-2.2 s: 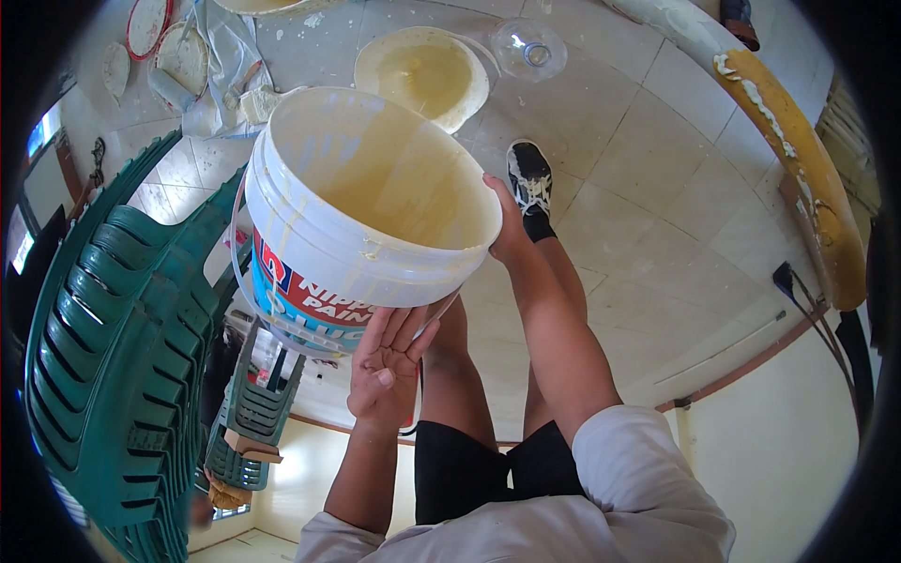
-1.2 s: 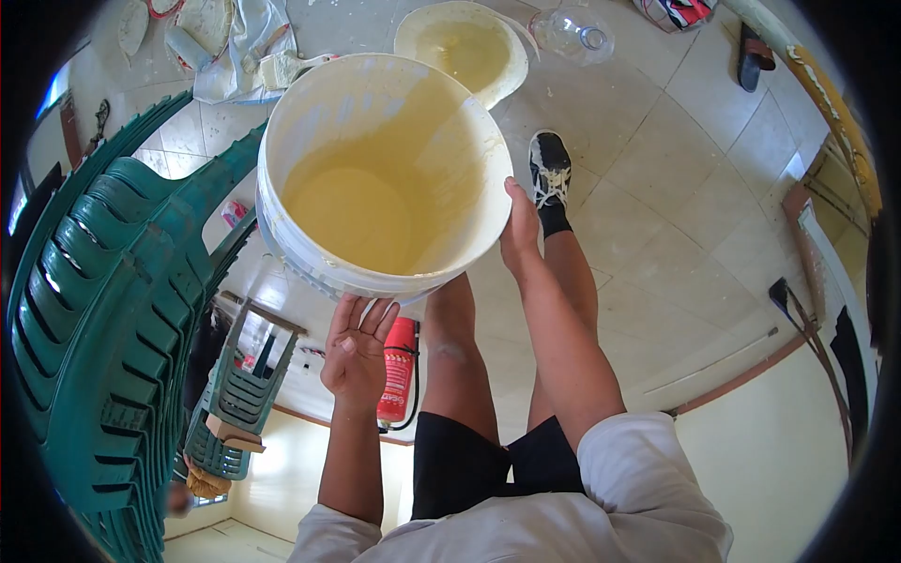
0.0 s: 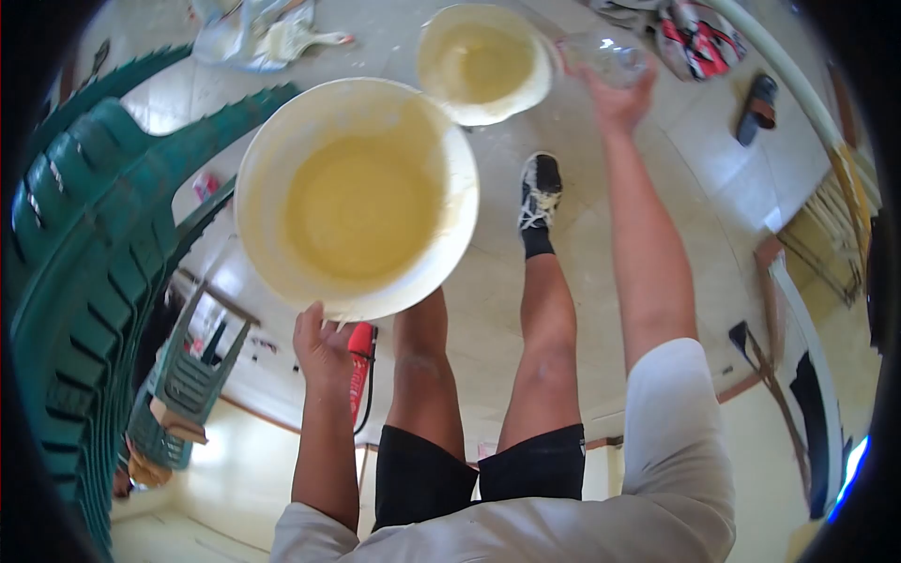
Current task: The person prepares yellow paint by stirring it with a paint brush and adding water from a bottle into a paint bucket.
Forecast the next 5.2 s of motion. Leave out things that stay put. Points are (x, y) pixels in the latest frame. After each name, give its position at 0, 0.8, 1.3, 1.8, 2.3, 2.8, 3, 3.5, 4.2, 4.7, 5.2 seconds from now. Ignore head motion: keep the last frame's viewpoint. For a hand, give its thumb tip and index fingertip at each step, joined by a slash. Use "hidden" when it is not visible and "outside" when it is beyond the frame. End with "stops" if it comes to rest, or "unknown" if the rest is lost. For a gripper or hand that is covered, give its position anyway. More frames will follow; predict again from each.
large white Nippon paint bucket: (356, 200) (357, 198) (362, 210) (353, 216) (361, 219) (353, 217) (357, 213) (366, 214) stops
clear plastic bottle with red label: (602, 58) (659, 72) (574, 172) (541, 234) (550, 225) (515, 209) (514, 214) (532, 240) (545, 243) (550, 245) (532, 226)
left hand: (314, 304)/(318, 292) (322, 304)/(326, 286) (328, 311)/(332, 303) (327, 310)/(318, 300) (336, 310)/(323, 300) (329, 310)/(321, 298) (330, 309)/(324, 296) (337, 309)/(327, 296) stops
right hand: (575, 70)/(645, 53) (647, 81)/(709, 68) (560, 217)/(636, 109) (512, 257)/(490, 189) (513, 238)/(495, 175) (508, 239)/(490, 180) (505, 244)/(492, 188) (517, 263)/(495, 200) (518, 258)/(496, 202) (518, 260)/(501, 203) (518, 251)/(492, 193)

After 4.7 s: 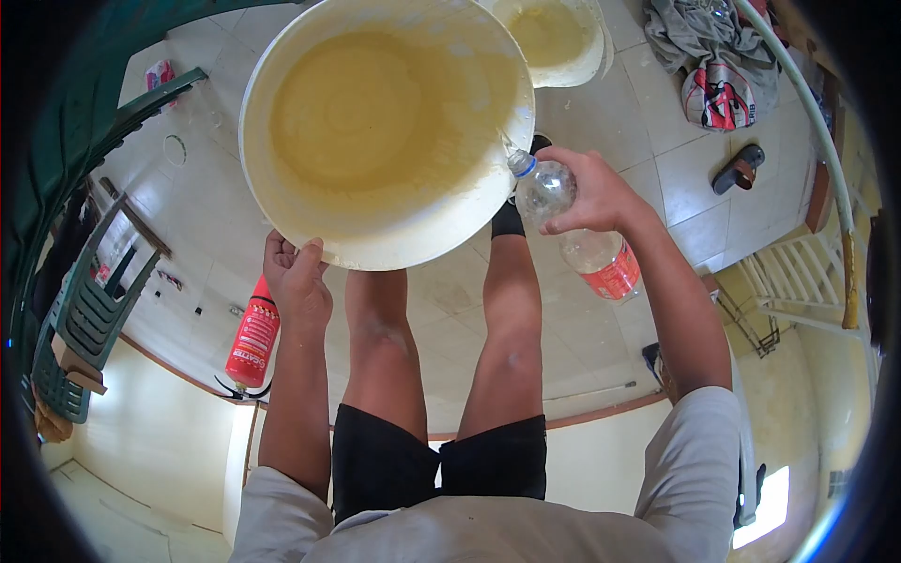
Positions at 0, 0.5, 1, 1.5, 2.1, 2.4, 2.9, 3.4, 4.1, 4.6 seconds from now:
large white Nippon paint bucket: (384, 129) (381, 124) (359, 114) (357, 114) (323, 109) (302, 163) (320, 130) (281, 113) (293, 165) (313, 158)
clear plastic bottle with red label: (574, 222) (560, 198) (593, 175) (684, 146) (659, 119) stops
left hand: (314, 239)/(298, 217) (312, 236)/(298, 215) (292, 225)/(288, 193) (283, 219)/(284, 189) (272, 233)/(272, 202) (260, 270)/(264, 242) (262, 238)/(263, 231) (240, 227)/(241, 230) (235, 229)/(230, 233) (228, 257)/(224, 225)
right hand: (552, 228)/(542, 165) (550, 219)/(540, 150) (587, 205)/(635, 158) (686, 152)/(727, 165) (667, 122)/(699, 147) (657, 132)/(694, 153) (657, 134)/(692, 155) (650, 140)/(693, 159) (642, 206)/(678, 218) (438, 223)/(439, 198)

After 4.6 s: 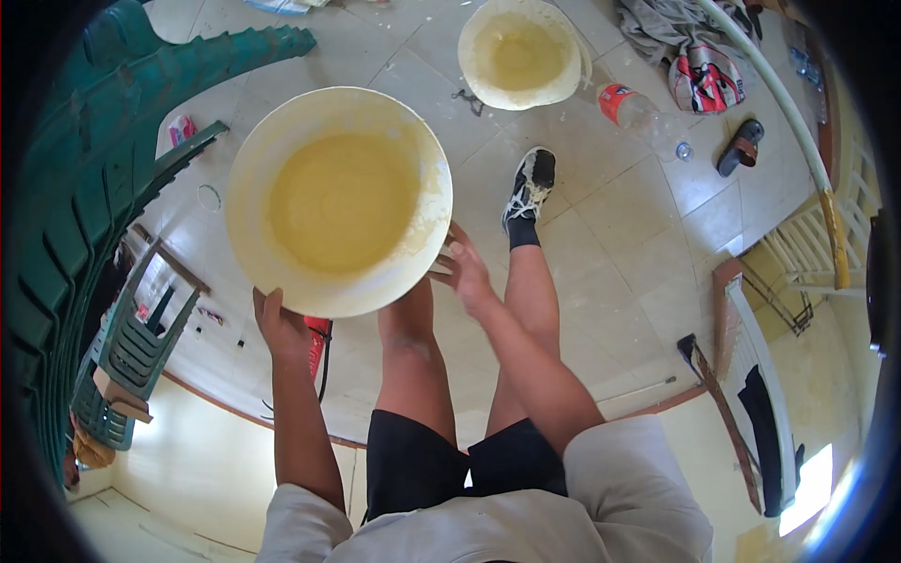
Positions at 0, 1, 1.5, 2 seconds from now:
large white Nippon paint bucket: (339, 201) (387, 160) (367, 181) (436, 150)
left hand: (277, 287)/(269, 262) (304, 262)/(284, 236) (290, 279)/(271, 260) (395, 219)/(355, 170)
right hand: (451, 244)/(452, 222) (518, 199)/(499, 188) (492, 204)/(473, 198) (559, 171)/(525, 163)

